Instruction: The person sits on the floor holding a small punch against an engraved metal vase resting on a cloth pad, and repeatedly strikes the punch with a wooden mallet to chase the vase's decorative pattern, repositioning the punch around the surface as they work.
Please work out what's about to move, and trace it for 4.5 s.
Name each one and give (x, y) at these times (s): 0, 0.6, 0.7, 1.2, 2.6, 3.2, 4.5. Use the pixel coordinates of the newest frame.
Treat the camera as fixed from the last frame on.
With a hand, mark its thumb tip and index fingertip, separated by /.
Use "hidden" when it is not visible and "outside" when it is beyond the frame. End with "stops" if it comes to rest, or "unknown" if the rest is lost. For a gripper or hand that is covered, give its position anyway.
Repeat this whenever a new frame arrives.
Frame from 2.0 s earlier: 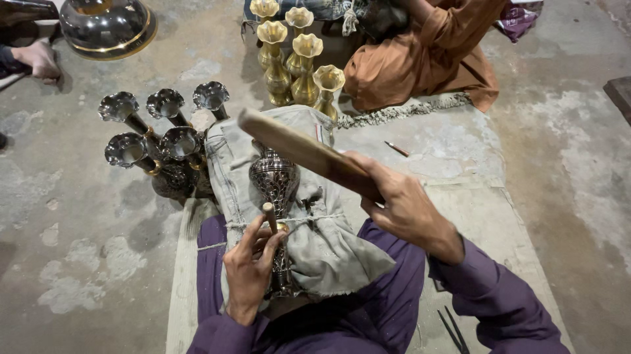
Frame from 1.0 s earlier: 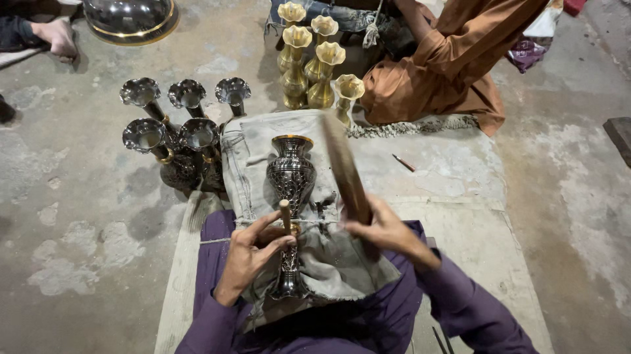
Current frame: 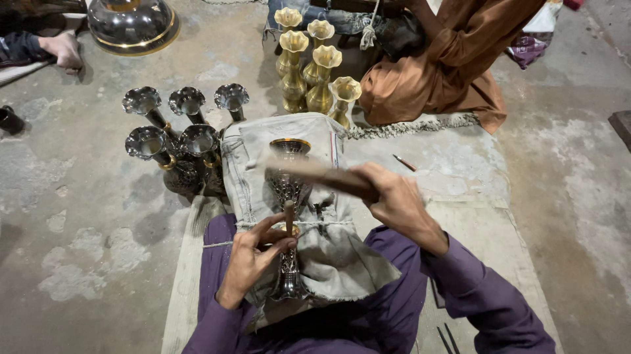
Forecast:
long wooden mallet stick: (329, 177) (348, 192) (348, 191) (351, 185) (359, 191) (342, 165) (286, 279)
small chasing punch: (289, 219) (285, 216) (284, 216) (283, 217) (284, 215) (285, 213) (242, 229)
left hand: (289, 240)/(288, 216) (286, 237)/(281, 208) (286, 238)/(282, 209) (284, 238)/(280, 211) (285, 234)/(282, 205) (285, 234)/(281, 205) (252, 238)/(239, 221)
right hand: (369, 196)/(351, 172) (374, 201)/(348, 175) (369, 197)/(346, 172) (377, 201)/(349, 168) (388, 209)/(364, 173) (376, 208)/(355, 171) (311, 306)/(306, 273)

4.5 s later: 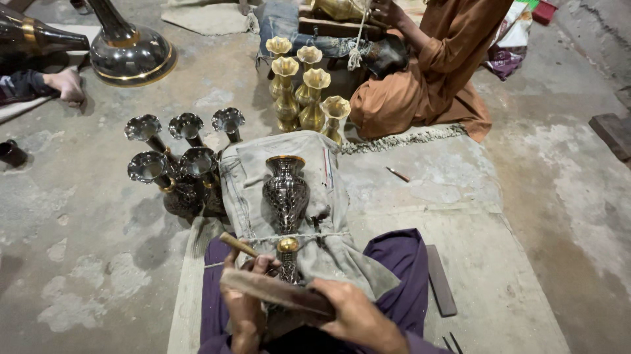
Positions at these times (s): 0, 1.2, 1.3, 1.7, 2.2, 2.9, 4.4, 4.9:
long wooden mallet stick: (288, 295) (358, 214) (350, 221) (353, 234) (358, 229) (364, 231) (373, 239) (373, 241)
small chasing punch: (243, 248) (305, 253) stops
left hand: (253, 256)/(239, 240) (298, 273)/(305, 245) stops
right hand: (315, 322)/(308, 288) (357, 261)/(364, 235) (363, 256)/(368, 223) (379, 254)/(369, 221) (388, 254)/(372, 213) (393, 256)/(378, 216) (406, 258)/(391, 226) (401, 257)/(388, 232)

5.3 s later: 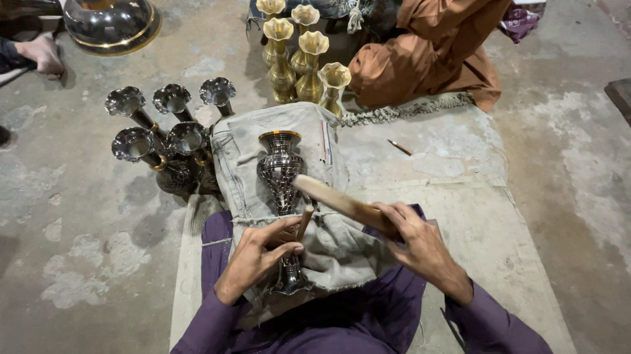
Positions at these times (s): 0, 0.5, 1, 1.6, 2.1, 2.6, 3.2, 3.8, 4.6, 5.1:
long wooden mallet stick: (359, 211) (362, 211) (367, 220) (367, 204) (370, 200) (374, 201) (371, 220) (391, 208) (382, 222) (382, 227)
right hand: (388, 241)/(375, 204) (387, 228)/(375, 196) (393, 239)/(374, 204) (381, 235)/(377, 196) (390, 238)/(380, 198) (387, 242)/(380, 203) (393, 239)/(384, 203) (397, 242)/(391, 204) (395, 242)/(388, 210) (393, 242)/(387, 209)

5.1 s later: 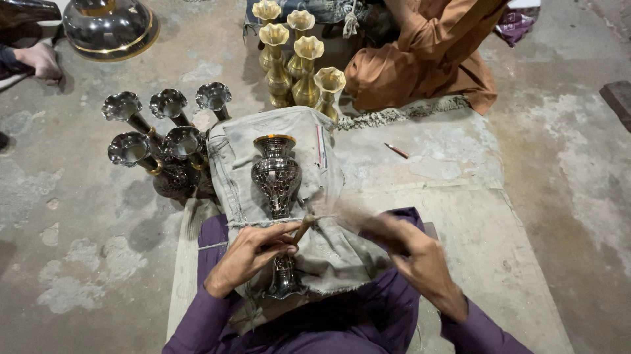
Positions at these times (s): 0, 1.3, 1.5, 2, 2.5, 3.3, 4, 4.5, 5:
long wooden mallet stick: (379, 230) (384, 218) (432, 213) (373, 187) (360, 213) (372, 201) (380, 208) (384, 210) (384, 212)
small chasing punch: (303, 230) (293, 213) (289, 213) (303, 218) (302, 219) stops
left hand: (290, 251)/(300, 220) (290, 234)/(293, 205) (289, 239)/(287, 208) (295, 239)/(303, 212) (297, 241)/(299, 211) (293, 242)/(298, 212) stops
right hand: (390, 245)/(383, 212) (405, 245)/(397, 210) (384, 244)/(394, 224) (372, 236)/(381, 198) (388, 237)/(379, 197) (388, 240)/(381, 201) (391, 239)/(386, 202) (399, 243)/(390, 202) (397, 246)/(392, 207)

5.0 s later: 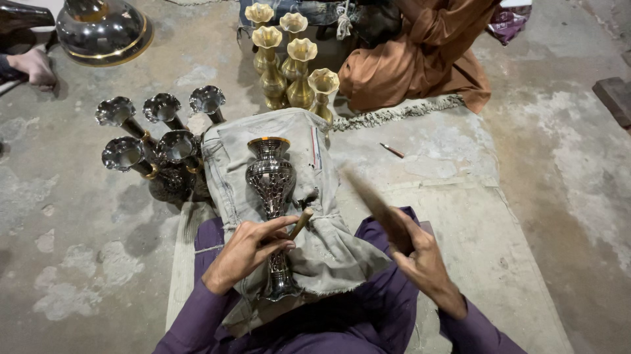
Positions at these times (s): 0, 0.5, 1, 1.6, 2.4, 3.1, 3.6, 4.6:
long wooden mallet stick: (381, 212) (377, 213) (377, 214) (378, 199) (387, 224) (370, 231) (367, 225) (370, 229)
left hand: (288, 245)/(298, 215) (288, 244)/(296, 213) (289, 242)/(297, 211) (296, 238)/(299, 209) stops
right hand: (393, 245)/(388, 207) (390, 248)/(383, 210) (389, 250)/(378, 213) (384, 239)/(385, 197) (389, 255)/(383, 218) (388, 264)/(381, 224) (386, 255)/(380, 213) (385, 261)/(383, 219)

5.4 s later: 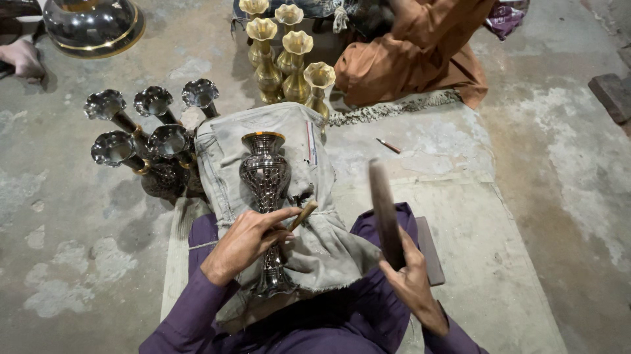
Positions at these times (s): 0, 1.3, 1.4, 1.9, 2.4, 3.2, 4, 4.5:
long wooden mallet stick: (385, 216) (364, 240) (375, 233) (363, 238) (374, 225) (383, 250) (338, 198) (339, 181)
small chasing punch: (302, 216) (304, 217) (305, 217) (303, 211) (306, 212) (301, 202) (282, 225) (282, 227)
left hand: (288, 236)/(299, 206) (287, 239)/(303, 208) (288, 239)/(303, 208) (293, 232)/(298, 203) (297, 228)/(304, 204) (293, 222)/(300, 199) (283, 248)/(276, 217) (283, 249)/(276, 221)
right hand: (379, 256)/(390, 216) (381, 265)/(383, 225) (382, 260)/(386, 223) (384, 270)/(379, 227) (387, 260)/(388, 217) (394, 279)/(394, 240) (371, 225)/(357, 187) (372, 219)/(350, 176)

